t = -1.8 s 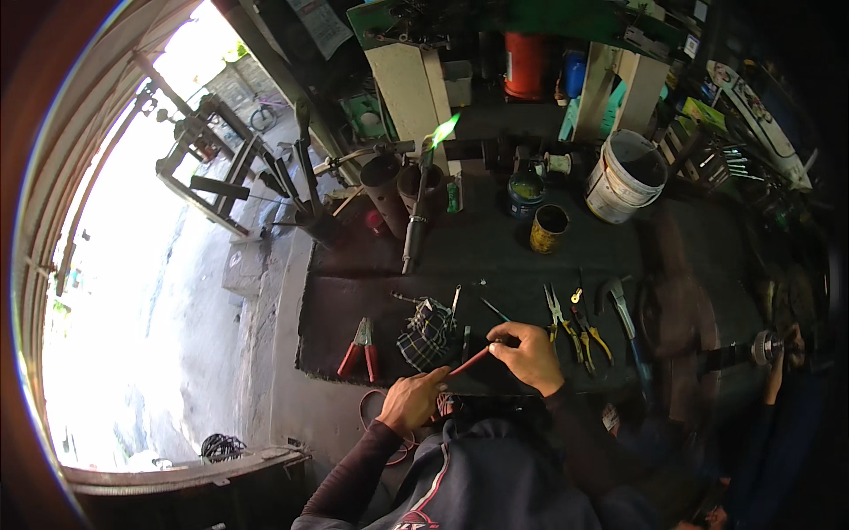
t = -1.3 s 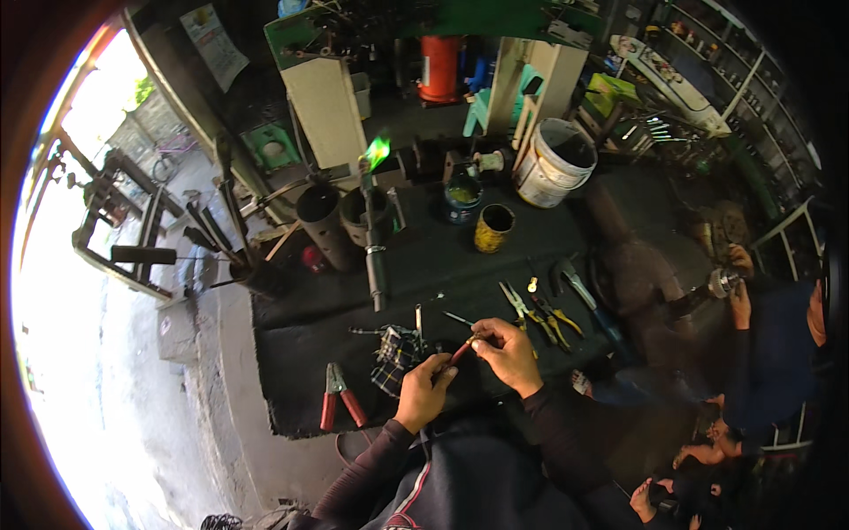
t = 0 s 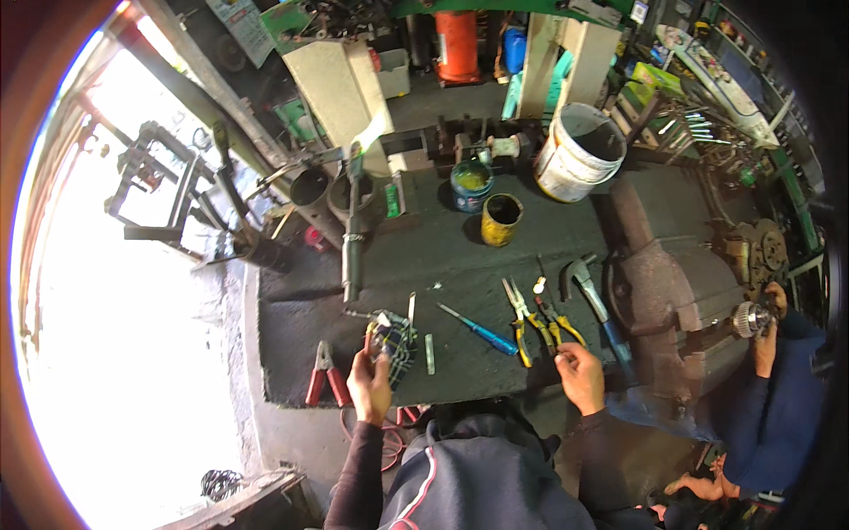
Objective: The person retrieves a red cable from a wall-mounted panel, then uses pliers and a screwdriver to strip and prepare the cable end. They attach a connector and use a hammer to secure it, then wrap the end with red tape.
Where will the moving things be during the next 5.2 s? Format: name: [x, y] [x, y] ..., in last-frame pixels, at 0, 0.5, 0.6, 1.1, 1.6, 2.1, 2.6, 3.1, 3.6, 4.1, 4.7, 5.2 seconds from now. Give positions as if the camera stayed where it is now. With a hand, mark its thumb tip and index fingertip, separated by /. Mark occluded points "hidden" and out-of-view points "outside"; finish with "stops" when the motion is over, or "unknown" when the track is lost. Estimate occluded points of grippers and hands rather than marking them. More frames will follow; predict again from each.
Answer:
red cable: [367, 347] [446, 338] [418, 339] [352, 363] [363, 356] [373, 349] [386, 343] [440, 297] [421, 328] [356, 324] [517, 317] [253, 326]
left hand: [380, 355]/[378, 351] [450, 348]/[454, 344] [426, 350]/[429, 346] [379, 363]/[393, 362] [382, 370]/[389, 366] [383, 362]/[391, 355] [392, 364]/[390, 349] [482, 300]/[483, 304] [466, 346]/[467, 335] [385, 325]/[395, 324] [408, 359]/[417, 353] [381, 366]/[387, 358]
right hand: [557, 359]/[560, 349] [475, 403]/[473, 390] [484, 397]/[484, 385] [427, 400]/[426, 395] [398, 402]/[408, 398] [541, 332]/[541, 329] [470, 373]/[468, 368] [503, 391]/[502, 389] [469, 395]/[471, 367] [412, 365]/[411, 338] [527, 365]/[530, 333] [325, 334]/[316, 296]

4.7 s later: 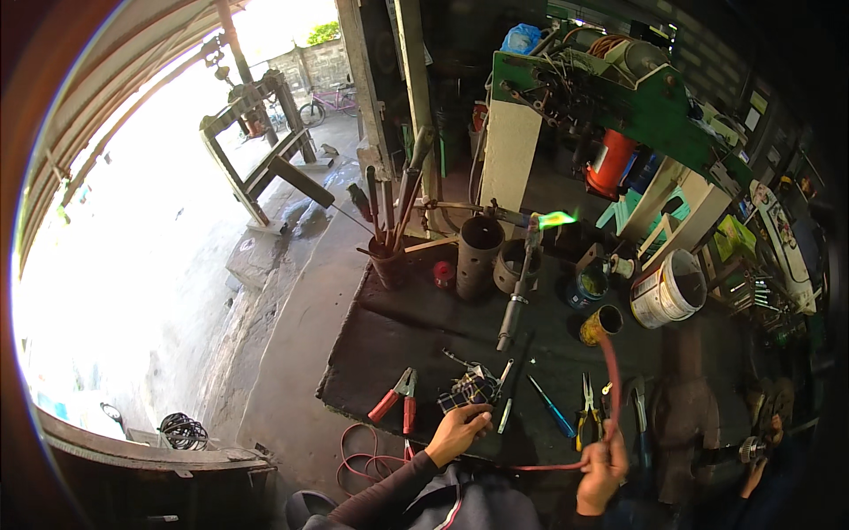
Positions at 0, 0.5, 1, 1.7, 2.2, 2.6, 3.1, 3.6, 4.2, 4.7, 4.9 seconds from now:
red cable: [616, 404] [480, 349] [454, 312] [455, 297] [425, 314] [436, 314] [435, 314] [434, 338] stops
red-handled battery clamp: [401, 396] [401, 396] [401, 396] [401, 396] [401, 396] [401, 396] [401, 396] [404, 396] [403, 422] [499, 462] [510, 463]
left hand: [488, 413]/[492, 410] [462, 411]/[465, 406] [407, 402]/[412, 397] [416, 414]/[421, 410] [417, 410]/[423, 406] [416, 412]/[422, 409] [416, 409]/[421, 405] [410, 401]/[388, 374] [400, 410]/[408, 410] [484, 423]/[506, 440] [495, 424]/[517, 443]
right hand: [596, 444]/[605, 420] [497, 373]/[499, 337] [470, 328]/[480, 292] [467, 312]/[480, 281] [441, 337]/[448, 313] [443, 334]/[452, 316] [439, 333]/[454, 311] [504, 446]/[508, 435] [475, 468]/[475, 437] [504, 460]/[508, 429] [512, 458]/[517, 431]

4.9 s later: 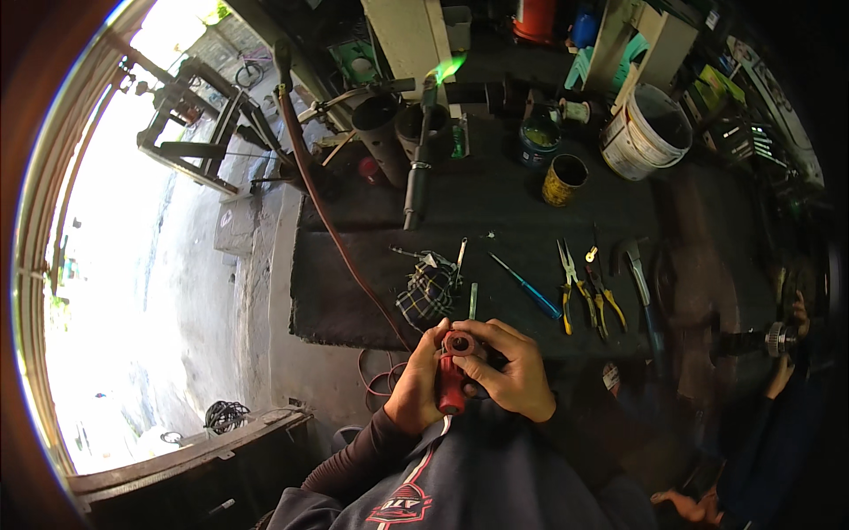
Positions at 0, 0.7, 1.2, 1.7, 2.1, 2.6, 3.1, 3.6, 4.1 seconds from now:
red-handled battery clamp: [455, 366] [477, 348] [470, 327] [486, 371] [508, 399] [498, 421] [438, 408] [455, 387] [439, 350]
red handle sleeve: hidden hidden hidden hidden hidden hidden [617, 403] [514, 304] [504, 294]
left hand: [438, 319]/[470, 338] [462, 324]/[482, 344] [460, 322]/[481, 323] [471, 409]/[484, 328] [497, 428]/[476, 390] [482, 456]/[473, 410] [430, 442]/[443, 397] [462, 400]/[464, 356] [456, 374]/[452, 339]
right hand: [459, 359]/[458, 324] [490, 330]/[494, 310] [499, 353]/[503, 335] [512, 402]/[516, 365] [536, 432]/[534, 393] [510, 440]/[519, 413] [604, 423]/[634, 410] [509, 318]/[530, 307] [505, 307]/[521, 288]

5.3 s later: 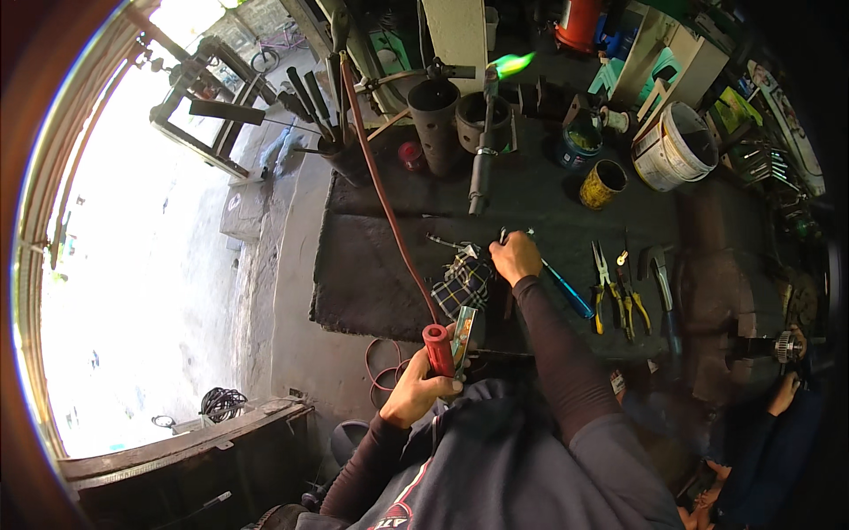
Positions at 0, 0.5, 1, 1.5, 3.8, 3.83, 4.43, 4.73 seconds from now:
red-handled battery clamp: [448, 348] [485, 330] [535, 337] [524, 356] [503, 398] [502, 396] [508, 358] [510, 325]
small silver wrench: [503, 238] [546, 297] [594, 330] [577, 349] [590, 373] [590, 373] [599, 346] [589, 323]
left hand: [459, 386]/[458, 328] [492, 356]/[493, 315] [534, 379]/[538, 306] [523, 344]/[532, 326] [528, 397]/[520, 391] [528, 395]/[521, 390] [485, 321]/[493, 321] [529, 367]/[538, 331]
right hand: [497, 240]/[506, 243] [549, 304]/[547, 290] [568, 330]/[574, 321] [559, 348]/[567, 344] [547, 376]/[541, 366] [543, 380]/[537, 367] [555, 349]/[550, 351] [549, 326]/[550, 326]

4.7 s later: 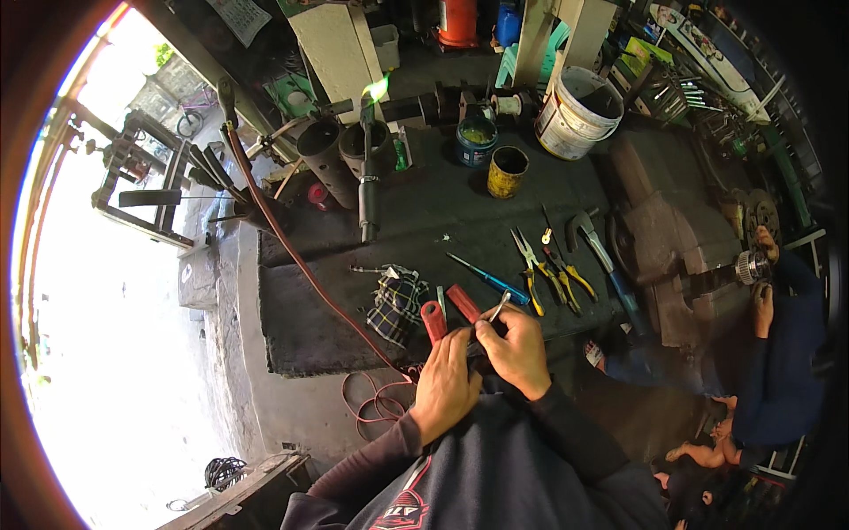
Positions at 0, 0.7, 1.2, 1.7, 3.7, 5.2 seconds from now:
red-handled battery clamp: [440, 333] [423, 308] [418, 310] [406, 313] [412, 308] [412, 320]
small silver wrench: [492, 315] [441, 305] [436, 325] [430, 323] [442, 327] [434, 330]
blue screwdriver: [492, 281] [492, 281] [493, 277] [491, 350] [494, 356] [494, 347]
left hand: [472, 367]/[469, 332] [443, 325]/[436, 313] [426, 306]/[426, 320] [406, 302]/[413, 315] [427, 303]/[422, 318] [409, 301]/[415, 322]
right hand: [479, 324]/[482, 324] [458, 304]/[462, 291] [503, 301]/[513, 290] [491, 376]/[494, 362] [497, 363]/[488, 362] [498, 365]/[517, 336]

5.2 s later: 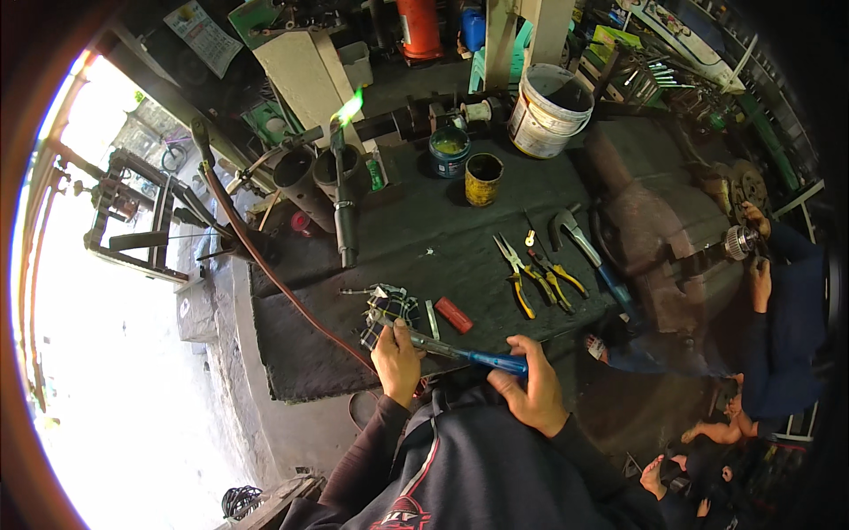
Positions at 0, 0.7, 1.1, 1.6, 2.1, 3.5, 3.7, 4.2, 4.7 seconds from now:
red-handled battery clamp: [405, 337] [405, 332] [401, 332] [403, 328] [402, 329] [410, 331] [413, 330] [446, 299] [464, 270]
small silver wrench: [427, 344] [423, 339] [419, 339] [421, 337] [422, 336] [425, 337] [424, 333] [439, 272] hidden
blue screwdriver: [480, 358] [460, 348] [447, 344] [450, 337] [450, 339] [546, 248] [557, 274] [557, 274] hidden
left hand: [399, 318]/[408, 338] [392, 315]/[406, 327] [390, 315]/[403, 330] [389, 314]/[401, 329] [390, 312]/[405, 324] [391, 312]/[407, 324] [395, 310]/[411, 322] [444, 266]/[454, 280] [485, 267]/[481, 268]
right hand: [491, 374]/[507, 343] [471, 361]/[479, 320] [461, 360]/[463, 317] [463, 356]/[462, 312] [458, 349]/[456, 310] [552, 284]/[553, 275] [445, 333]/[448, 326] [470, 288]/[479, 292] [494, 281]/[498, 281]

